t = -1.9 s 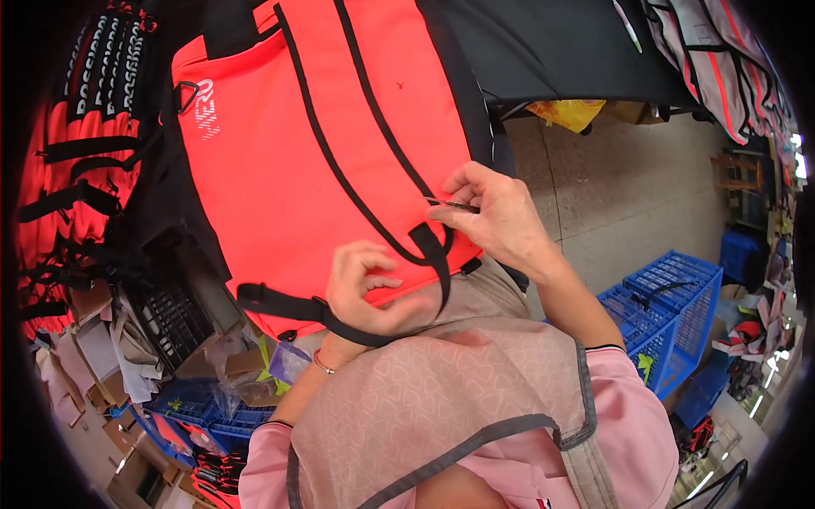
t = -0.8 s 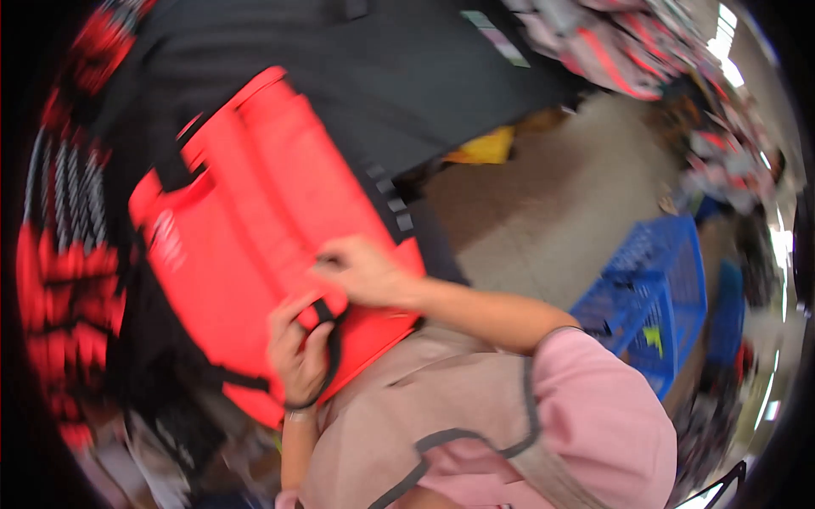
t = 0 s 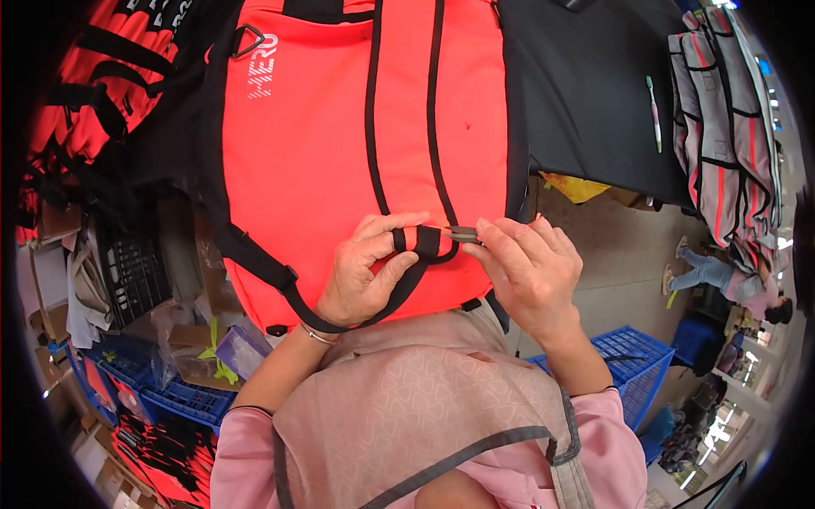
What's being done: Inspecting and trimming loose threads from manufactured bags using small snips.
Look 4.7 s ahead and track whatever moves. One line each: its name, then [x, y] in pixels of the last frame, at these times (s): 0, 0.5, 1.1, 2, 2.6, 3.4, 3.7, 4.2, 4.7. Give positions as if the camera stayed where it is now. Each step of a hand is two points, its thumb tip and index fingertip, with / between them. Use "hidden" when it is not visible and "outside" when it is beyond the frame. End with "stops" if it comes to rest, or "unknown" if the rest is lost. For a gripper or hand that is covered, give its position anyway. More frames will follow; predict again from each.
small black thread snips: [471, 235] [458, 233] [455, 233] [458, 234] [450, 236] [484, 210] [451, 277] [497, 256] [471, 267]
left hand: [412, 258]/[424, 239] [414, 261]/[428, 243] [413, 268]/[411, 262] [412, 266]/[418, 255] [411, 268]/[418, 258] [410, 268]/[409, 255] [412, 264]/[411, 254] stops
right hand: [474, 248]/[487, 223] [469, 248]/[475, 223] [472, 241]/[480, 228] [470, 246]/[478, 227] [469, 251]/[470, 229] [471, 227]/[490, 210] [446, 268]/[443, 240] [479, 256]/[474, 239] [466, 268]/[462, 232]

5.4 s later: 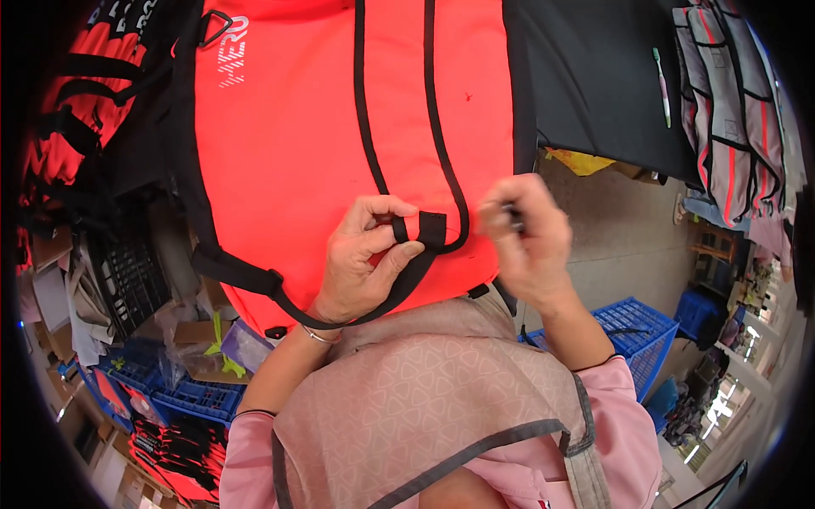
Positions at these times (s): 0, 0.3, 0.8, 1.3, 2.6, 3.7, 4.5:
neon red backpack with black trim: [357, 121] [359, 120] [354, 123] [371, 119] [357, 104] [371, 100] [369, 102]
small black thread snips: [512, 216] [477, 247] [569, 239] [474, 270] [527, 148] outside outside
left hand: [419, 247]/[420, 232] [421, 246]/[423, 230] [421, 248]/[418, 234] [413, 249]/[438, 227] [424, 163]/[413, 79] [367, 38]/[363, 9] [356, 146]/[366, 98]
right hand: [468, 225]/[475, 205] [473, 244]/[467, 224] [539, 245]/[541, 245] [482, 258]/[469, 237] [504, 159]/[488, 139] outside outside

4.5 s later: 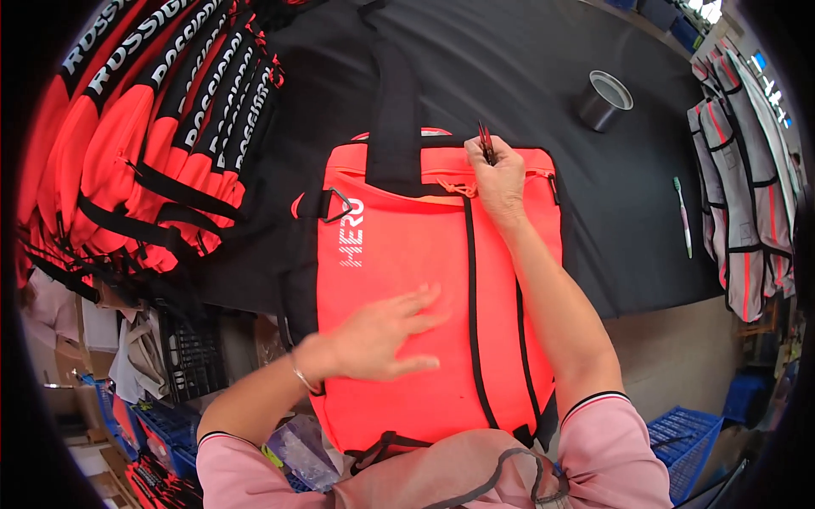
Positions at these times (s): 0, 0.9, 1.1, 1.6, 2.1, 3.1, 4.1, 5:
neon red backpack with black trim: [436, 282] [431, 288] [432, 286] [430, 286] [423, 308] [431, 314] [419, 314] [426, 321]
small black thread snips: [486, 145] [470, 142] [474, 142] [427, 88] [440, 229] [461, 336] [455, 366] [503, 350]
left hand: [427, 331]/[435, 289] [379, 220]/[366, 217] [377, 221]/[363, 221] [391, 214]/[386, 192] [302, 67]/[320, 76] [421, 376]/[418, 357] [425, 377]/[425, 361] [393, 407]/[411, 383]
right hand: [470, 143]/[469, 150] [461, 149]/[468, 159] [465, 148]/[472, 159] [411, 99]/[420, 100] [416, 223]/[427, 234] [456, 349]/[451, 343] [447, 376]/[461, 366] [479, 354]/[484, 350]

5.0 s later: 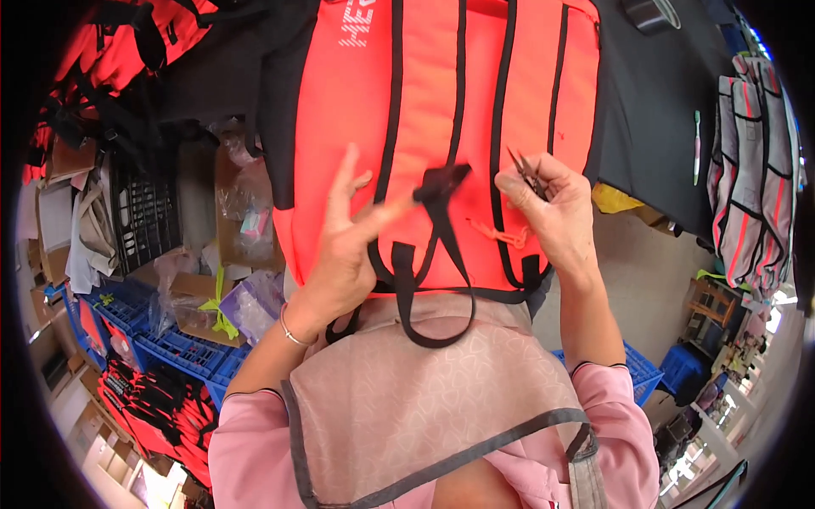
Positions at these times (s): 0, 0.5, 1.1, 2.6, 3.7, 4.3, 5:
small black thread snips: [531, 178] [440, 269] [482, 178] [468, 239] [481, 231] [468, 233] [468, 284]
left hand: [382, 237]/[413, 203] [401, 250]/[407, 227] [422, 256]/[429, 221] [439, 255]/[444, 240] [439, 252]/[445, 238] [439, 256]/[446, 238] [432, 241]/[446, 231]
right hand: [503, 177]/[507, 175] [449, 274]/[433, 247] [451, 182]/[467, 174] [477, 249]/[489, 230] [486, 243]/[502, 222] [484, 243]/[495, 228] [473, 270]/[463, 247]

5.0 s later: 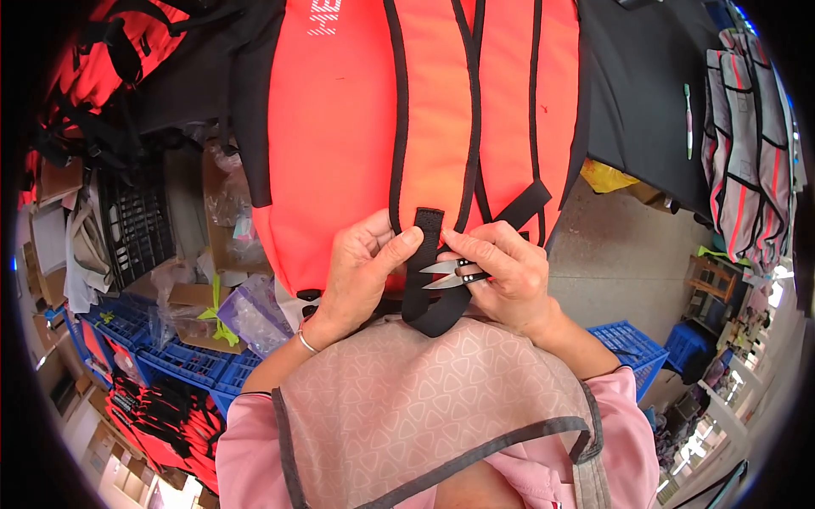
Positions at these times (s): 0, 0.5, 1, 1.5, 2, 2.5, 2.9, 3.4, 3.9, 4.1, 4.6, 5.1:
small black thread snips: [457, 272] [462, 261] [524, 248] [450, 246] [424, 223] [499, 224] [466, 207] [454, 206] [464, 204] [459, 206] [507, 171] [449, 250]
left hand: [415, 230]/[430, 219] [418, 230]/[430, 216] [416, 219]/[424, 209] [419, 222]/[426, 209] [403, 213]/[412, 210] [411, 212]/[418, 208] [419, 222]/[418, 212] [420, 224]/[420, 219] [421, 225]/[421, 218] [422, 225]/[421, 216] [419, 222]/[425, 212] [421, 221]/[429, 210]
right hand: [462, 257]/[448, 233] [460, 248]/[447, 229] [487, 248]/[491, 253] [454, 238]/[450, 224] [438, 220]/[438, 212] [463, 238]/[473, 214] [470, 223]/[481, 188] [466, 221]/[470, 193] [470, 218]/[480, 197] [471, 219]/[479, 198] [473, 209]/[481, 177] [465, 235]/[458, 221]

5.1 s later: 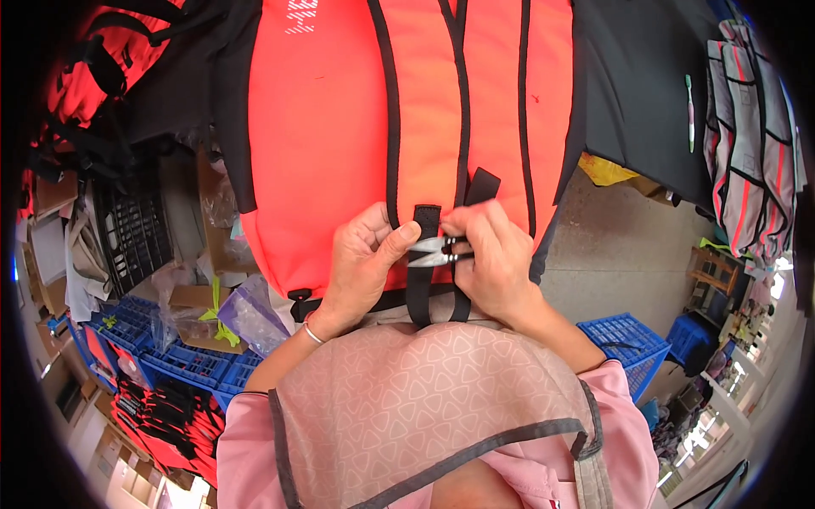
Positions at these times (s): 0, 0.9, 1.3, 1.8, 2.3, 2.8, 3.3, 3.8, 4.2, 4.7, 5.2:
small black thread snips: [442, 251] [416, 275] [444, 252] [440, 248] [456, 225] [491, 153] [498, 166] [507, 206] [501, 206] [490, 215] [504, 193]
left hand: [412, 222]/[422, 210] [401, 208]/[406, 211] [403, 207]/[413, 205] [403, 204]/[414, 202] [402, 190]/[412, 193] [440, 227]/[436, 191] [412, 199]/[421, 200] [418, 194]/[421, 201] [424, 196]/[433, 196] [425, 192]/[434, 186] [430, 187]/[434, 184]
right hand: [459, 235]/[451, 222] [421, 258]/[417, 246] [470, 234]/[435, 208] [441, 225]/[429, 207] [441, 209]/[438, 210] [465, 147]/[483, 128] [474, 168]/[479, 147] [498, 223]/[525, 196] [496, 222]/[521, 194] [484, 222]/[496, 201] [495, 208]/[520, 191]

